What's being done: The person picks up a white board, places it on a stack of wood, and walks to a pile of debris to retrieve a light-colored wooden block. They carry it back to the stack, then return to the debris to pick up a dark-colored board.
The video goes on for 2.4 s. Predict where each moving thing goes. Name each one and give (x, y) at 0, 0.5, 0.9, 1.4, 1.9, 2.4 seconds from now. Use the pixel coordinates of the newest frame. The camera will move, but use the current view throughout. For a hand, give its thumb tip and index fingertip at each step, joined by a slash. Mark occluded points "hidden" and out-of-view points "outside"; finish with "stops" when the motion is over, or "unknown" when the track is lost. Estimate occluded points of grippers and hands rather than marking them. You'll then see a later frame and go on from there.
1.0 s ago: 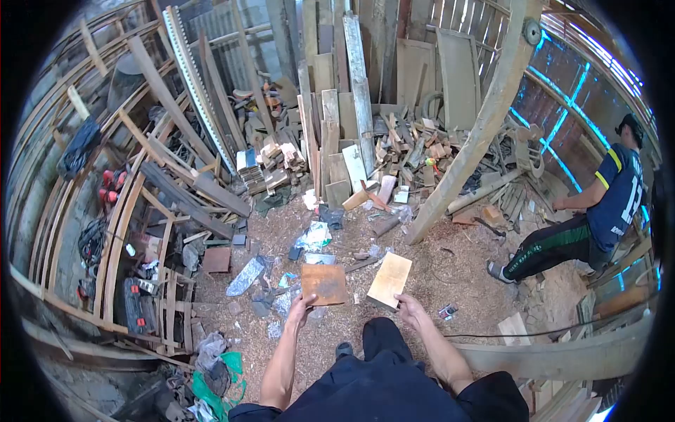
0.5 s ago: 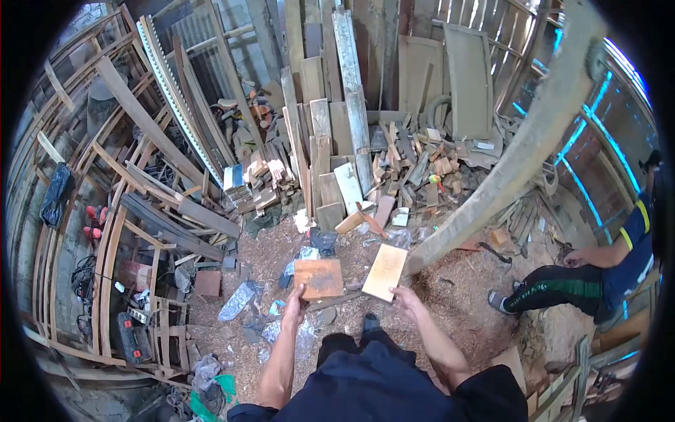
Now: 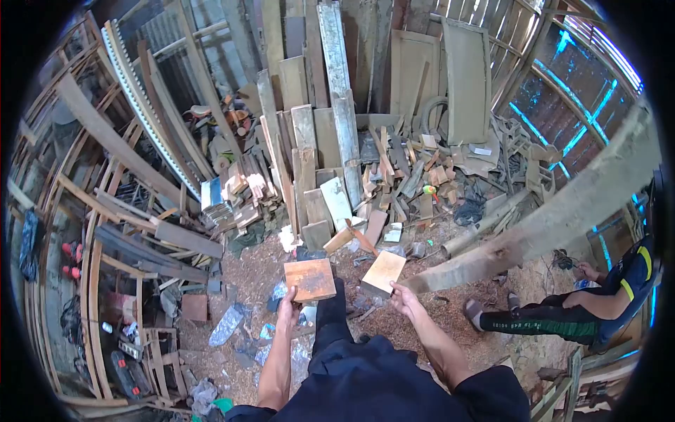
reddish-brown square wooden board: (310, 280) (303, 200) (318, 206) (329, 214) (331, 218) (340, 216)
light-colored wooden block: (383, 273) (366, 205) (355, 212) (352, 199) stops
left hand: (293, 288)/(299, 285) (290, 203)/(293, 204) (307, 208)/(309, 210) (320, 215)/(321, 217) (324, 220)/(324, 221) (337, 217)/(335, 215)
right hand: (392, 283)/(388, 284) (367, 218)/(368, 218) (364, 222)/(365, 216) (360, 206)/(361, 201) (346, 208)/(349, 207) (347, 216)/(348, 214)

